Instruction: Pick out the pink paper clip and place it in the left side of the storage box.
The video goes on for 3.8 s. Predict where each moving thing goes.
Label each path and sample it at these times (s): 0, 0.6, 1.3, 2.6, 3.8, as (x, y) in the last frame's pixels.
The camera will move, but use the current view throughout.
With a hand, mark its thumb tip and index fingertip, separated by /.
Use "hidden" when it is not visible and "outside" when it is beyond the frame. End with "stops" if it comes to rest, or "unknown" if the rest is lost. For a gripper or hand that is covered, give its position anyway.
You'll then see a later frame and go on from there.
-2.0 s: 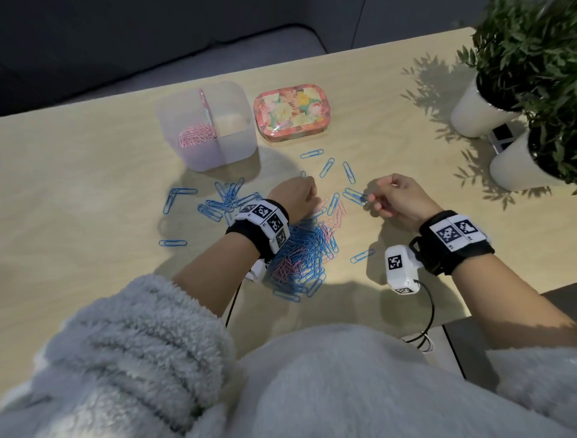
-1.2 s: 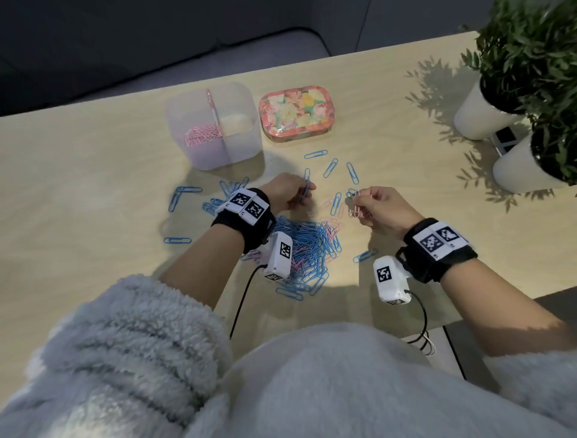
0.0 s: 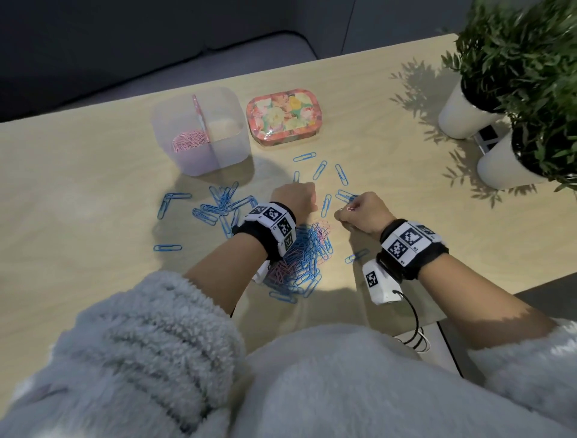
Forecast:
bunch of pink paper clips: (351, 207) (209, 114) hidden hidden hidden
left hand: (315, 202)/(308, 196) (217, 199)/(205, 207) (190, 123)/(186, 115) (266, 192)/(270, 195) (289, 202)/(296, 202)
right hand: (338, 216)/(349, 223) (202, 106)/(196, 108) (233, 102)/(225, 109) (327, 224)/(320, 216) (326, 222)/(325, 219)

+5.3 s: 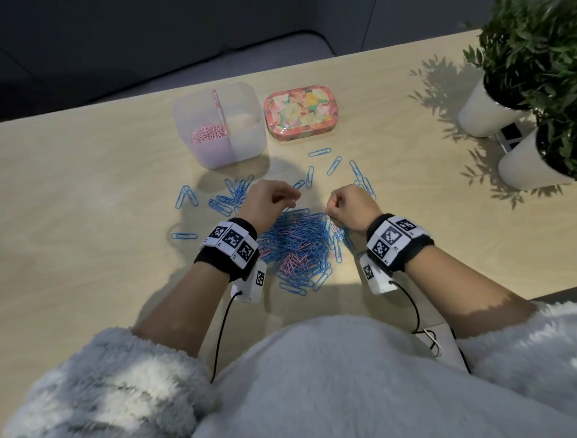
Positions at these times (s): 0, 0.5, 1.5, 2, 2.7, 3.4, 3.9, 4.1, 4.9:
bunch of pink paper clips: (337, 202) (349, 204) (374, 207) (372, 209) (367, 213) (365, 224) (344, 217) (336, 214) (310, 171)
left hand: (290, 201)/(297, 194) (294, 192)/(298, 188) (312, 221)/(307, 217) (311, 213)/(305, 211) (298, 189)/(287, 202) (305, 206)/(299, 208) (283, 202)/(289, 203) (280, 196)/(270, 209) (281, 213)/(279, 213)
right hand: (329, 211)/(331, 215) (327, 218)/(335, 225) (374, 198)/(372, 201) (339, 230)/(346, 233) (352, 202)/(359, 207) (340, 232)/(348, 233) (352, 218)/(358, 221) (323, 205)/(323, 206) (303, 222)/(309, 225)

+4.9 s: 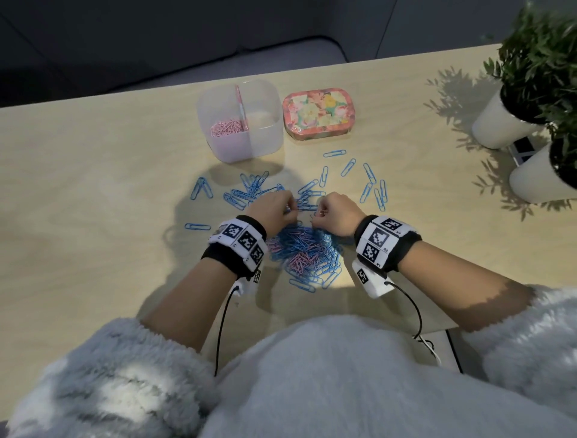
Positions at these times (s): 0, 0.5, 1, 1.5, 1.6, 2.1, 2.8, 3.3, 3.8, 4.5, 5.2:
bunch of pink paper clips: (328, 170) (313, 140) (229, 120) hidden hidden hidden hidden hidden hidden hidden hidden
bunch of pink paper clips: hidden hidden hidden hidden hidden hidden (315, 200) (309, 204) (315, 181) hidden hidden
left hand: (295, 210)/(292, 210) (225, 109)/(225, 110) (188, 154)/(212, 142) (254, 229)/(258, 224) (261, 229)/(264, 222) (250, 224)/(250, 220) (283, 206)/(281, 206) (278, 208)/(273, 211) (274, 198)/(270, 205) (283, 215)/(281, 213) (253, 210)/(249, 217)
right hand: (315, 220)/(322, 224) (298, 155)/(294, 151) (219, 99)/(216, 98) (266, 174)/(257, 181) (282, 212)/(273, 213) (294, 204)/(292, 208) (320, 187)/(317, 189) (312, 207)/(311, 201) (318, 181)/(313, 177) (301, 202)/(297, 204) (326, 196)/(315, 197)

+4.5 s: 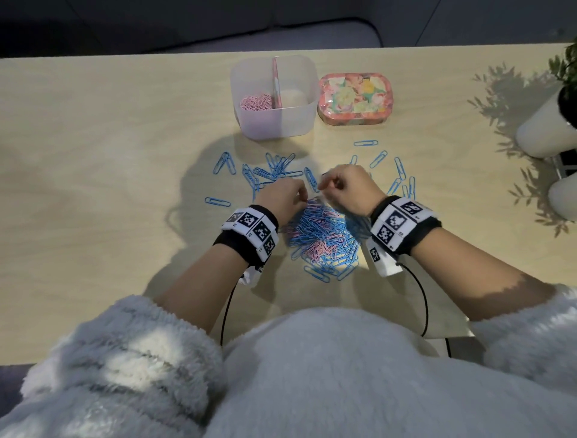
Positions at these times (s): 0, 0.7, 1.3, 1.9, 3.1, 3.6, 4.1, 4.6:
bunch of pink paper clips: hidden hidden (342, 190) hidden (332, 202) (353, 194) hidden hidden
left hand: (305, 201)/(303, 198) (277, 192)/(273, 198) (276, 206)/(277, 207) (278, 220)/(278, 221) (282, 213)/(272, 216) (272, 205)/(269, 213) (289, 191)/(292, 198) (299, 203)/(297, 202)
right hand: (325, 189)/(321, 191) (353, 186)/(342, 186) (345, 186)/(341, 185) (324, 200)/(327, 203) (313, 215)/(323, 215) (340, 184)/(350, 192) (317, 201)/(318, 200) (321, 194)/(328, 196)

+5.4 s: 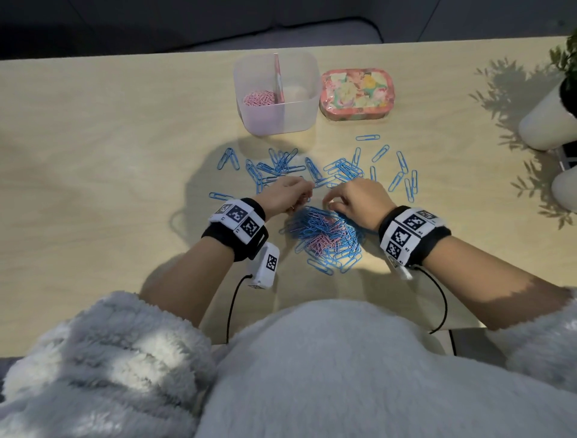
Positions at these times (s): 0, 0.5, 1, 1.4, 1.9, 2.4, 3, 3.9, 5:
left hand: (311, 186)/(309, 198) (310, 208)/(309, 207) (308, 212)/(310, 210) (311, 203)/(311, 203) (285, 170)/(284, 177) (257, 73)/(254, 80) (251, 98)/(268, 82) (333, 186)/(332, 184) (345, 203)/(346, 194)
right hand: (332, 201)/(323, 202) (347, 196)/(352, 198) (290, 92)/(282, 89) (267, 62)/(265, 60) (325, 220)/(328, 215) (367, 182)/(370, 184) (362, 196)/(359, 197) (381, 179)/(374, 182) (389, 182)/(388, 187)

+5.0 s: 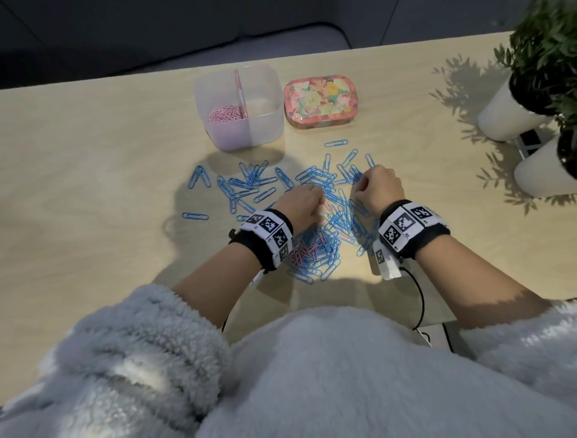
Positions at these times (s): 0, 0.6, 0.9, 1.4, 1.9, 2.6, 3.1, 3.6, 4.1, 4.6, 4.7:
tangled pink and blue paper clips: hidden hidden hidden hidden hidden hidden (342, 207) (333, 223) (336, 220) (317, 210) (317, 213)
left hand: (320, 210)/(320, 201) (297, 206)/(300, 206) (277, 198)/(282, 200) (293, 215)/(288, 214) (305, 214)/(307, 217) (312, 222)/(309, 218) (304, 220)/(300, 221) (240, 154)/(239, 163) (224, 100)/(212, 90) (313, 218)/(308, 223) (309, 220)/(309, 225)
right hand: (360, 186)/(360, 190) (335, 196)/(331, 203) (327, 202)/(324, 204) (366, 190)/(357, 187) (344, 235)/(350, 237) (322, 216)/(346, 229) (337, 212)/(343, 216) (319, 207)/(320, 219) (329, 210)/(324, 209) (315, 200)/(309, 194) (313, 202)/(310, 197)

